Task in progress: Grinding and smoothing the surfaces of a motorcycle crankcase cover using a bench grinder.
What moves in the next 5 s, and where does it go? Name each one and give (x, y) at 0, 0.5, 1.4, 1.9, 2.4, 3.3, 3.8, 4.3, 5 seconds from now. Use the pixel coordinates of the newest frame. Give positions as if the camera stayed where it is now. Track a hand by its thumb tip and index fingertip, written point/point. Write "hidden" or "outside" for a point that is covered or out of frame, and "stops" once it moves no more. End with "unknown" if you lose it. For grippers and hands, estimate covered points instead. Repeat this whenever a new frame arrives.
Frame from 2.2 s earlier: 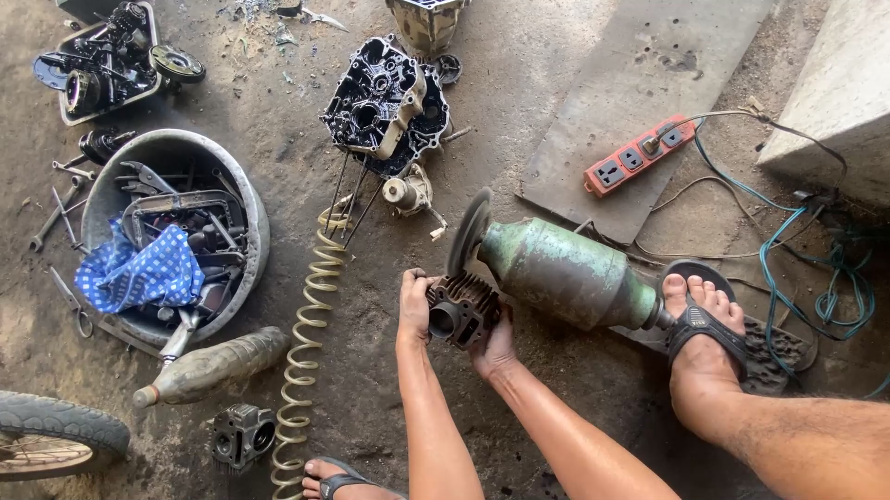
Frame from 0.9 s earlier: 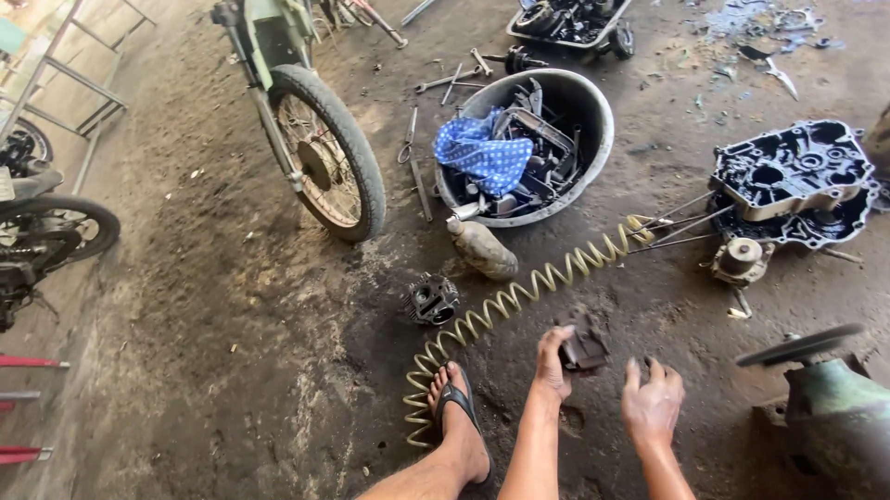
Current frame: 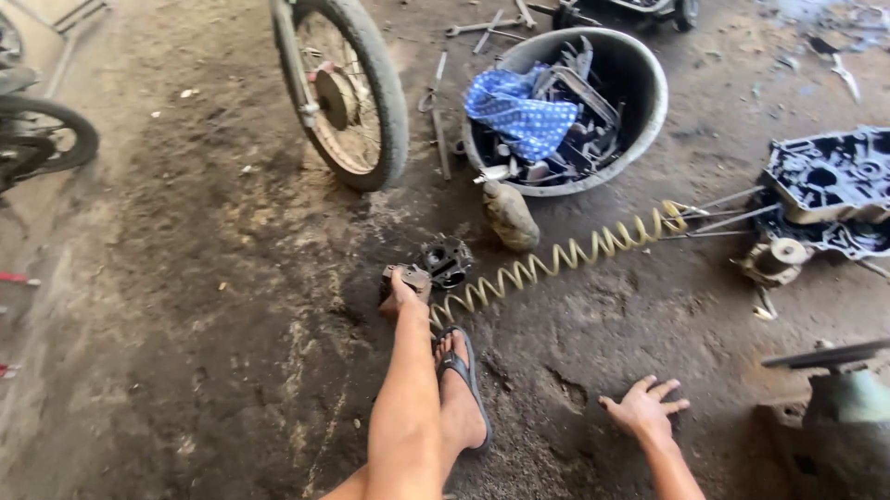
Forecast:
finned engine cylinder block: (407, 285) (398, 301) hidden hidden (406, 301) stops
black crankcase half with two long studs: (834, 174) (834, 174) (834, 174) (850, 156) (726, 124) (602, 345) (631, 345) (678, 362) (688, 366)
left hand: (399, 266)/(400, 285) (386, 282)/(378, 297) (707, 234)/(699, 188) (736, 217)/(724, 216) (561, 118)/(576, 114) (649, 260)/(666, 193) (652, 299)/(645, 290) (731, 313)/(719, 311) (728, 312)/(722, 309)
right hand: (598, 395)/(657, 380) (591, 395)/(648, 379) (625, 403)/(646, 387) (635, 410)/(648, 397) (621, 372)/(640, 363) (623, 371)/(655, 353) (647, 365)/(670, 361) (703, 380)/(713, 386) (711, 384)/(727, 386)

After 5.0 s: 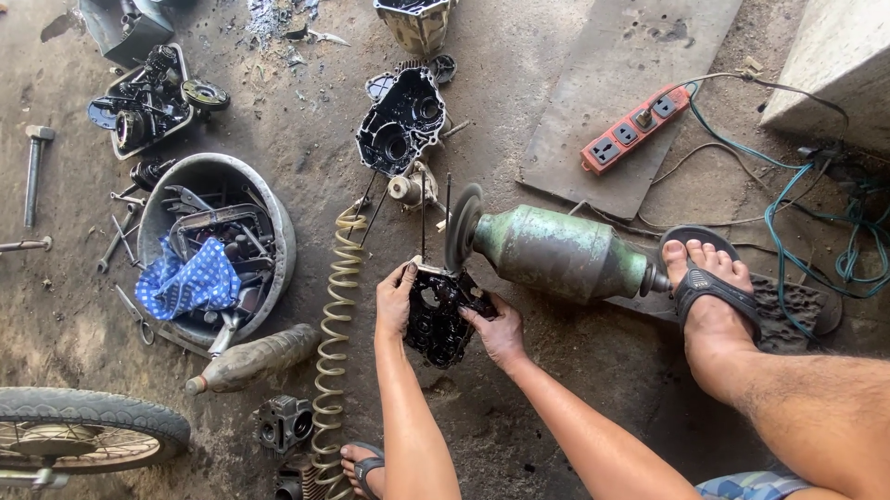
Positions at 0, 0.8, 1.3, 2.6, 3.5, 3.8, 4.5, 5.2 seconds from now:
black crankcase half with two long studs: (441, 315) (438, 316) (433, 314) (432, 309) (433, 316) (437, 315) (433, 309) (415, 295)
left hand: (415, 262)/(417, 258) (404, 268)/(408, 272) (398, 260)/(404, 270) (392, 258)/(397, 267) (407, 259)/(407, 258) (413, 257)/(412, 256) (381, 280)/(393, 293) (361, 292)/(364, 279)
right hand: (460, 310)/(472, 295) (453, 299)/(467, 287) (452, 295)/(468, 285) (454, 290)/(468, 281) (461, 311)/(475, 297) (464, 313)/(478, 299) (447, 299)/(462, 276) (444, 308)/(453, 281)

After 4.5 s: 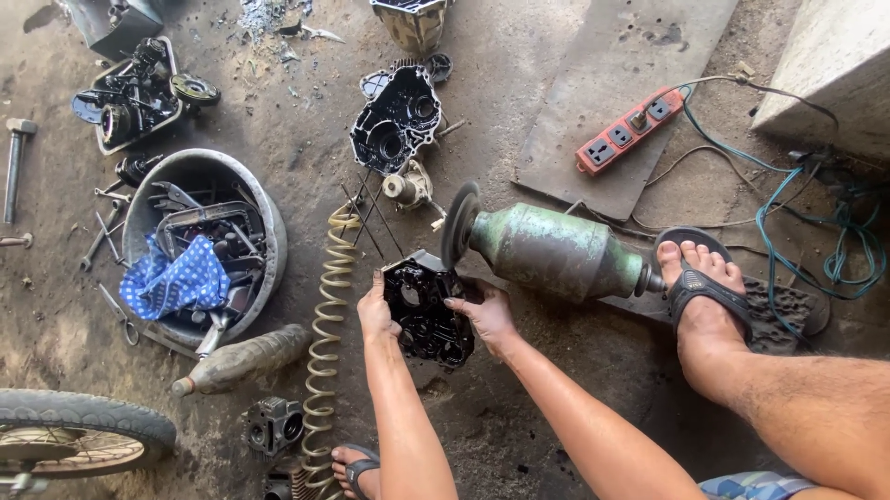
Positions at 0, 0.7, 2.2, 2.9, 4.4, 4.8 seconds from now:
black crankcase half with two long studs: (428, 310) (411, 295) (411, 290) (411, 288) (418, 298) (427, 301)
left hand: (377, 280)/(389, 293) (356, 291)/(359, 279) (356, 285)/(356, 272) (345, 275)/(361, 275) (354, 291)/(369, 302) (362, 290)/(376, 302)

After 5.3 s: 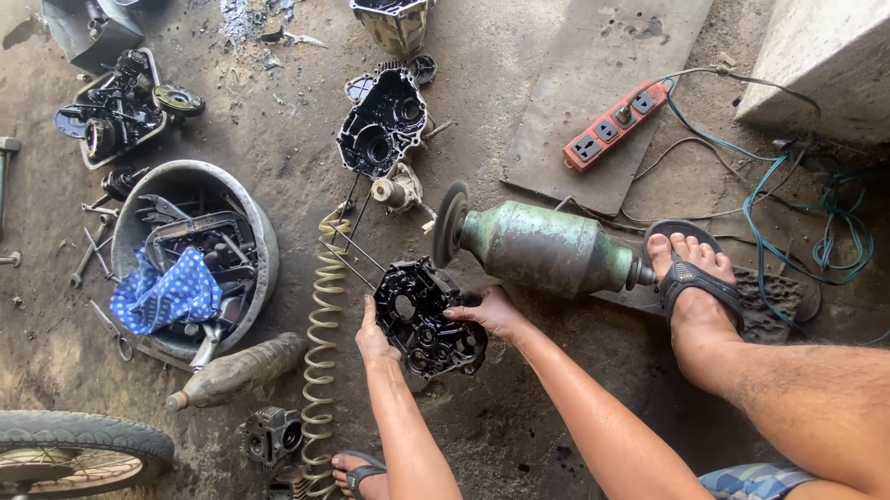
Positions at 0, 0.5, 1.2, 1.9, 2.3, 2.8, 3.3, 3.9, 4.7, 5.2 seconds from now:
black crankcase half with two long studs: (427, 318) (424, 310) (425, 311) (422, 312) (428, 314) (436, 326) (439, 328) (424, 315) (413, 297) (411, 295)
left hand: (368, 302)/(381, 313) (362, 307)/(373, 313) (364, 304)/(374, 312) (361, 295)/(375, 297) (365, 309)/(374, 314) (373, 317)/(384, 323) (376, 320)/(386, 325) (357, 311)/(369, 316) (345, 311)/(360, 312) (343, 311)/(358, 314)
right hand: (461, 314)/(469, 306) (445, 294)/(452, 292) (446, 297)/(453, 292) (447, 308)/(450, 294) (461, 301)/(463, 294) (468, 313)/(470, 305) (468, 319)/(468, 307) (448, 302)/(449, 290) (463, 306)/(465, 286) (459, 301)/(462, 283)

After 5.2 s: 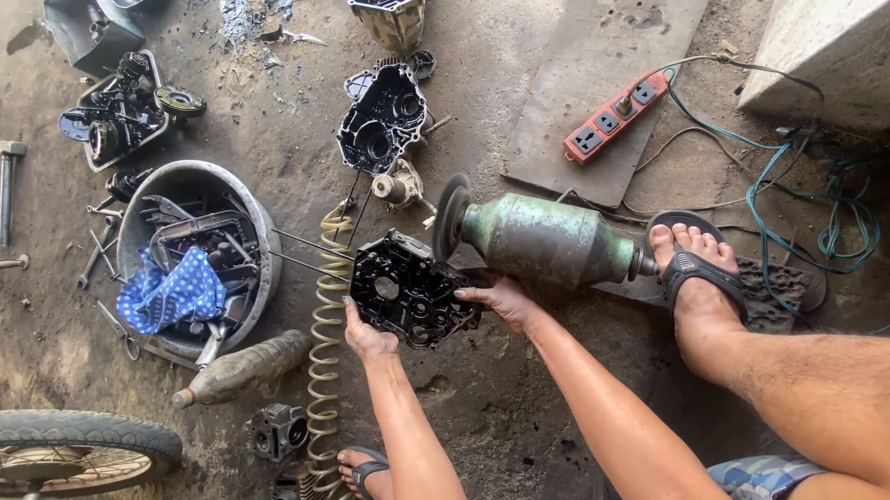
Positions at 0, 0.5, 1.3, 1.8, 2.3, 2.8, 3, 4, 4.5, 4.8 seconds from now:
black crankcase half with two long studs: (413, 290) (406, 284) (401, 282) (412, 290) (398, 303) (389, 285) (389, 284) (400, 291) (393, 287) (405, 287)
left hand: (346, 307)/(361, 310) (340, 301)/(354, 304) (335, 301)/(349, 304) (352, 304)/(365, 306) (344, 321)/(354, 304) (323, 314)/(323, 300) (324, 308)/(321, 296) (335, 317)/(339, 298) (328, 312)/(338, 293) (338, 304)/(351, 286)
right hand: (461, 296)/(464, 278) (452, 289)/(456, 275) (455, 289)/(458, 277) (460, 290)/(463, 272) (462, 307)/(467, 279) (448, 282)/(451, 268) (448, 278)/(450, 265) (470, 295)/(474, 278) (450, 284)/(455, 268) (466, 290)/(472, 274)

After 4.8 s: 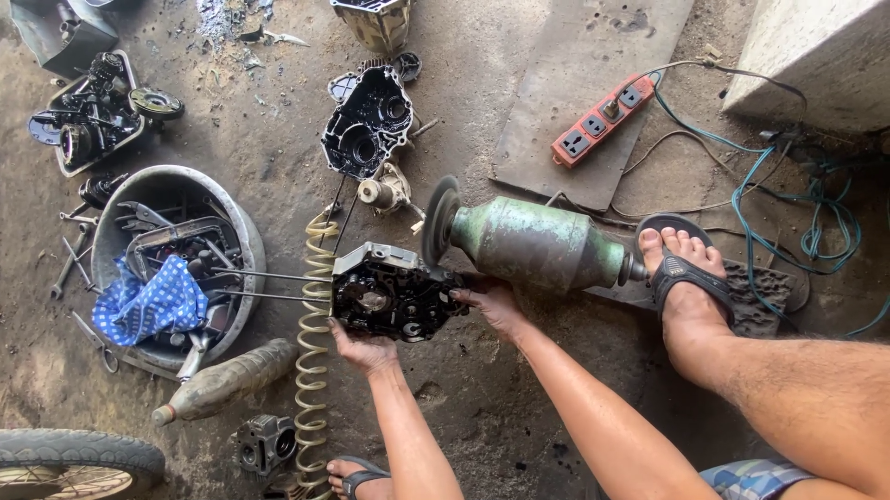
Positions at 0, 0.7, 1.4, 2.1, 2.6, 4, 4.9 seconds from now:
black crankcase half with two long studs: (395, 293) (403, 300) (418, 296) (394, 300) (406, 294) (360, 289) (391, 298)
left hand: (326, 313)/(339, 294) (340, 319)/(355, 301) (357, 306)/(376, 293) (345, 326)/(359, 314) (350, 329)/(364, 330) (294, 310)/(310, 315) (352, 337)/(372, 332)
right hand: (458, 295)/(463, 279) (457, 309)/(464, 285) (463, 298)/(475, 284) (444, 304)/(452, 279) (459, 294)/(465, 280) (429, 283)/(431, 279) (444, 298)/(453, 280)

